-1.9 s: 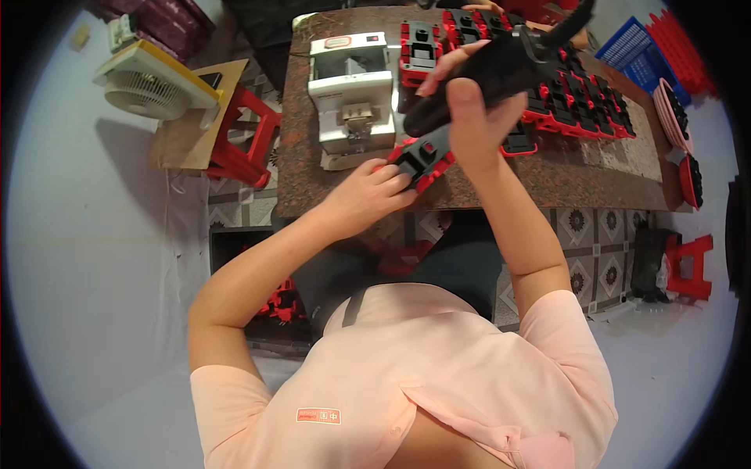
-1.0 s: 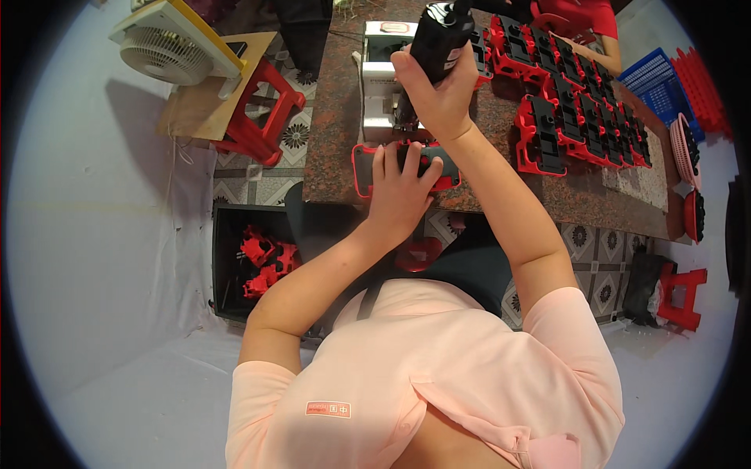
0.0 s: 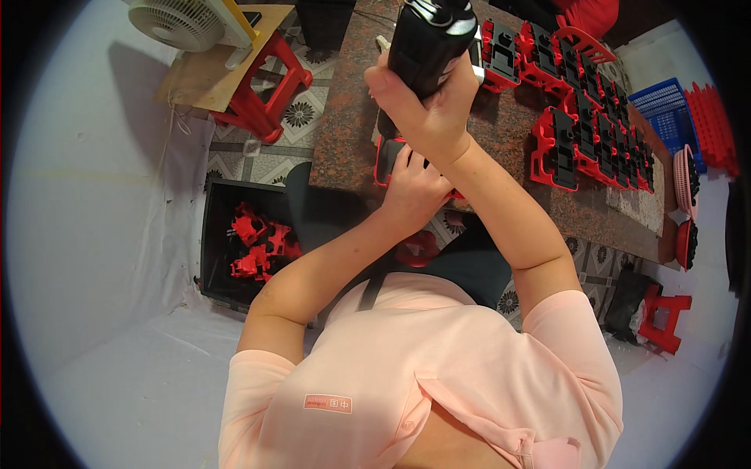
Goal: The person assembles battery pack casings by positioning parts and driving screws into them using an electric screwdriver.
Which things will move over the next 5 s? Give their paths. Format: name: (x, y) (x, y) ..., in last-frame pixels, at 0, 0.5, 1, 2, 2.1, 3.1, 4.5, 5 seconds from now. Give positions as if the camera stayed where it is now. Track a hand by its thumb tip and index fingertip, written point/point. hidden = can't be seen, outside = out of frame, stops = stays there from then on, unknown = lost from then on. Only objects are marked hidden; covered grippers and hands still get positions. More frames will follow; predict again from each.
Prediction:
black electric screwdriver: (422, 56) (503, 66) (500, 64) (437, 114) (440, 111) (503, 61) (514, 72) (481, 102)
red and black plastic casing: (422, 169) (426, 165) (429, 164) (409, 174) (408, 174) (426, 166) (389, 164) (371, 161)
left hand: (447, 189)/(461, 166) (441, 190)/(462, 161) (444, 190)/(464, 160) (455, 162)/(454, 128) (461, 169)/(457, 132) (442, 189)/(461, 162) (424, 199)/(426, 144) (421, 169)/(424, 141)
right hand: (354, 80)/(392, 32) (478, 55)/(485, 39) (505, 27)/(495, 33) (385, 150)/(405, 81) (385, 149)/(405, 80) (450, 55)/(475, 38) (454, 83)/(484, 52) (434, 117)/(469, 78)

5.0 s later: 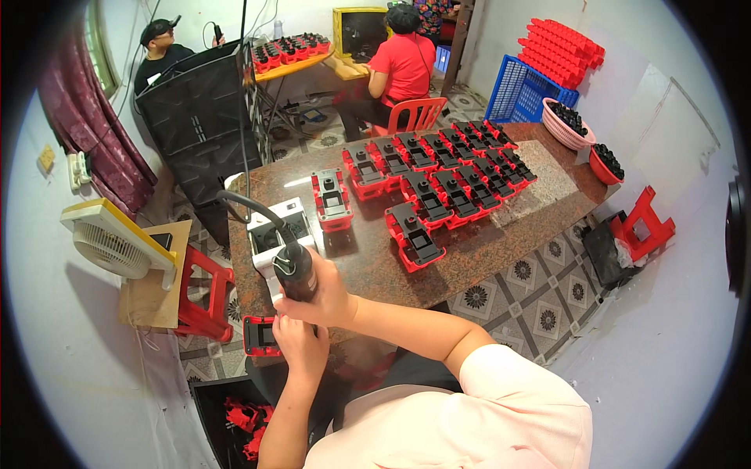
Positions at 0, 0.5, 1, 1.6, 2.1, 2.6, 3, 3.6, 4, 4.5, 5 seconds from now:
black electric screwdriver: (296, 274) (304, 265) (305, 268) (298, 270) (293, 270) (298, 242) (277, 238) (315, 270) (311, 273) (302, 277) (348, 260)
red and black plastic casing: (282, 335) (284, 332) (278, 337) (276, 335) (273, 335) (278, 336) (284, 349) (282, 337) (281, 336) (279, 337) (240, 419)
left hand: (319, 323)/(307, 304) (319, 315)/(312, 315) (321, 318)/(312, 320) (321, 317)/(312, 314) (320, 317)/(300, 300) (319, 354)/(305, 316) (321, 344)/(296, 314) (318, 335)/(298, 304) (317, 334)/(298, 303) (316, 334)/(300, 306) (258, 410)/(233, 389)
right hand: (274, 302)/(282, 265) (277, 304)/(284, 264) (278, 299)/(283, 257) (270, 307)/(272, 260) (267, 303)/(270, 261) (271, 258)/(281, 237) (253, 253)/(264, 231) (294, 290)/(293, 253) (288, 297)/(288, 259) (274, 312)/(275, 271) (333, 255)/(334, 238)

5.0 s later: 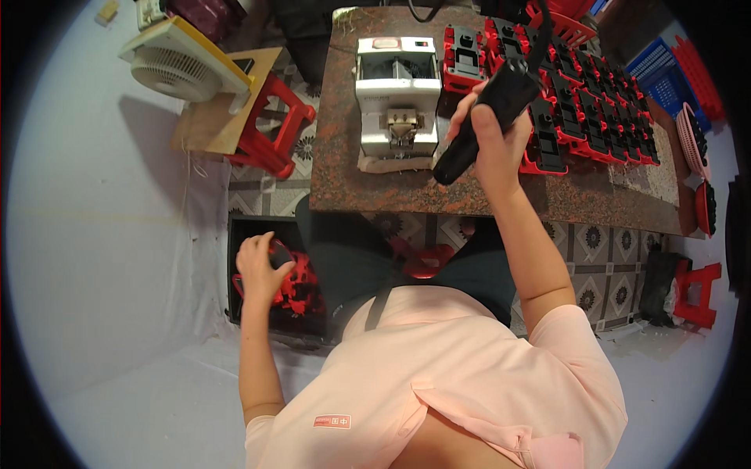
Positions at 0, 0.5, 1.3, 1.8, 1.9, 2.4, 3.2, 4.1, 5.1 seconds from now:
black electric screwdriver: (488, 120) (541, 177) (584, 208) (572, 184) (569, 162) (422, 62) (385, 54) (366, 64) (412, 57)
red and black plastic casing: (268, 267) (283, 263) stops
red and black plastic casing: (465, 57) (465, 57) (472, 64) (423, 172) (406, 170) (397, 173) stops
left hand: (292, 259)/(273, 230) (412, 159)/(406, 150) (459, 92)/(467, 83) (374, 193)/(387, 182) (360, 189)/(376, 174) (405, 192)/(425, 163) (430, 198)/(434, 164) (434, 194)/(436, 165) (427, 196)/(434, 161)
right hand: (475, 105)/(477, 88) (510, 176)/(525, 147) (562, 212)/(575, 175) (552, 187)/(561, 149) (556, 166)/(558, 122) (375, 71)/(407, 47) (332, 70)/(359, 47) (314, 100)/(338, 57) (382, 38)/(398, 38)

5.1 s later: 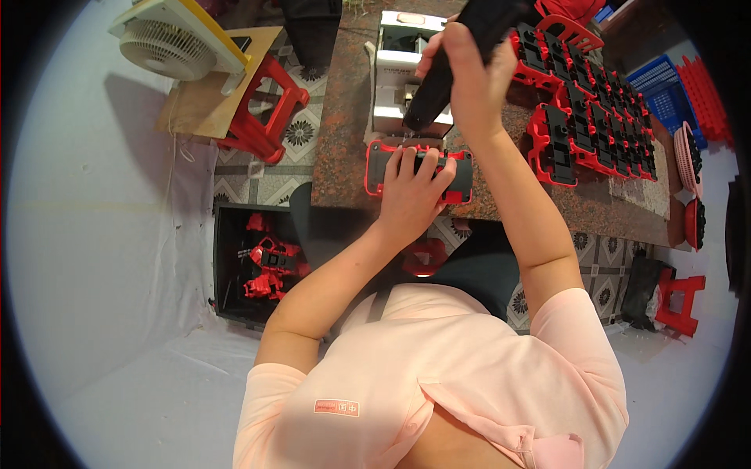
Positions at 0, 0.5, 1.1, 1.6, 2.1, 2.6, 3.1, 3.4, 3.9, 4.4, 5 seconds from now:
black electric screwdriver: (462, 54) (418, 110) (467, 53) (443, 40) (492, 62) (468, 57) (476, 61) (467, 63) (505, 72) (460, 66) (483, 55)
red and black plastic casing: (419, 174) (408, 179) (419, 170) (371, 172) stops
left hand: (439, 196)/(451, 161) (454, 183)/(449, 153) (440, 195)/(453, 161) (404, 191)/(402, 155) (402, 189)/(401, 152) (402, 191)/(407, 152) stops
right hand: (434, 27)/(446, 30) (359, 146)/(374, 87) (417, 53)/(433, 33) (412, 26)/(434, 19) (454, 49)/(467, 43) (418, 55)/(449, 36) (437, 52)/(452, 50) (411, 59)/(440, 37) (481, 56)/(480, 42) (400, 84)/(431, 41) (441, 47)/(454, 38)

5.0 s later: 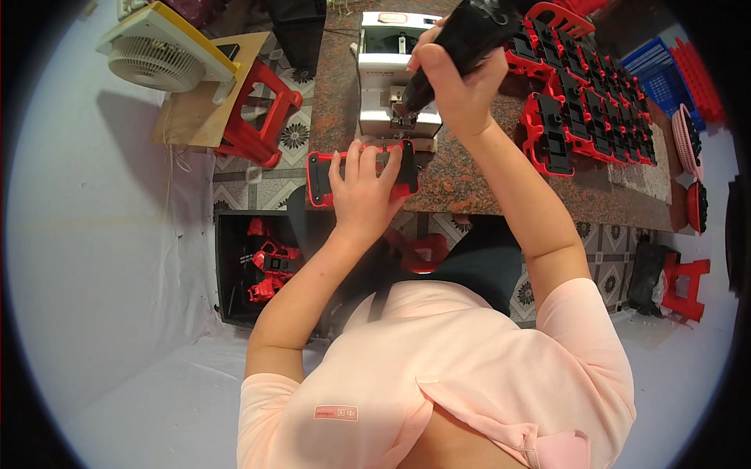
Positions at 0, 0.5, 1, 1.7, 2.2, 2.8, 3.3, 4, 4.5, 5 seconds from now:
black electric screwdriver: (460, 49) (436, 57) (466, 99) (453, 114) (435, 121) (490, 163) (633, 187) (602, 157) (457, 59) (420, 47)
red and black plastic casing: (363, 174) (353, 171) (354, 171) (359, 173) (369, 165) (278, 263) stops
red and black plastic casing: (548, 135) (548, 135) (548, 135) (548, 135) (548, 135) (548, 135) (565, 131) (450, 169) (423, 181) (421, 176)
left hand: (399, 190)/(397, 148) (391, 184)/(380, 142) (389, 189)/(381, 144) (392, 183)/(382, 143) (394, 192)/(385, 146) (273, 226)/(250, 210) (539, 173)/(551, 159) (390, 181)/(412, 166) (432, 208)/(454, 182) (439, 201)/(454, 167)
right hand: (415, 46)/(429, 34) (408, 27)/(421, 28) (419, 116)/(425, 71) (394, 155)/(415, 86) (383, 154)/(399, 99) (475, 181)/(483, 136) (610, 188)/(629, 169) (578, 142)/(594, 126) (410, 62)/(443, 27) (378, 43)/(403, 30)

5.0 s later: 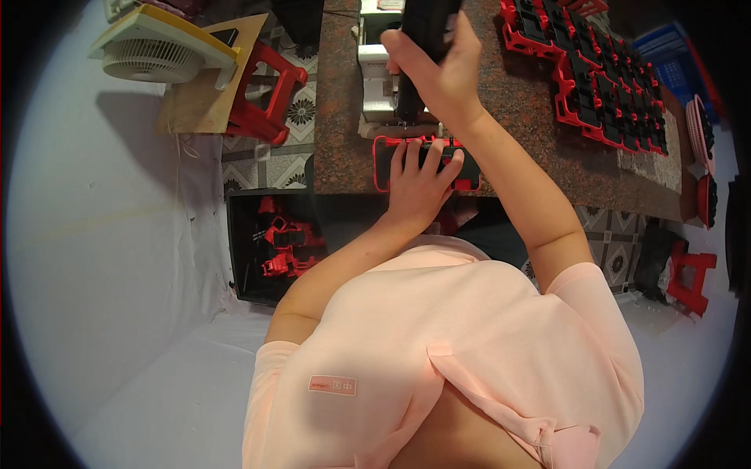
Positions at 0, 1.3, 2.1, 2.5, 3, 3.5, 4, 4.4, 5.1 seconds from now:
black electric screwdriver: (422, 42) (446, 47) (417, 114) (406, 130) (403, 80) (434, 43) (492, 73) (455, 71) (422, 46)
red and black plastic casing: (426, 165) (423, 166) (410, 174) (414, 172) (419, 169) (382, 176) (375, 171) (368, 171) (357, 172)
left hand: (445, 184)/(460, 154) (448, 183)/(462, 155) (458, 160)/(462, 142) (462, 170)/(451, 142) (452, 180)/(456, 152) (406, 191)/(412, 160) (398, 186)/(403, 154) unknown
right hand: (378, 42)/(404, 23) (399, 54)/(419, 27) (366, 166)/(374, 85) (348, 189)/(350, 108) (345, 135)/(358, 80) (387, 46)/(410, 30) (424, 93)/(454, 45) (389, 110)/(418, 52) (383, 46)/(404, 26)

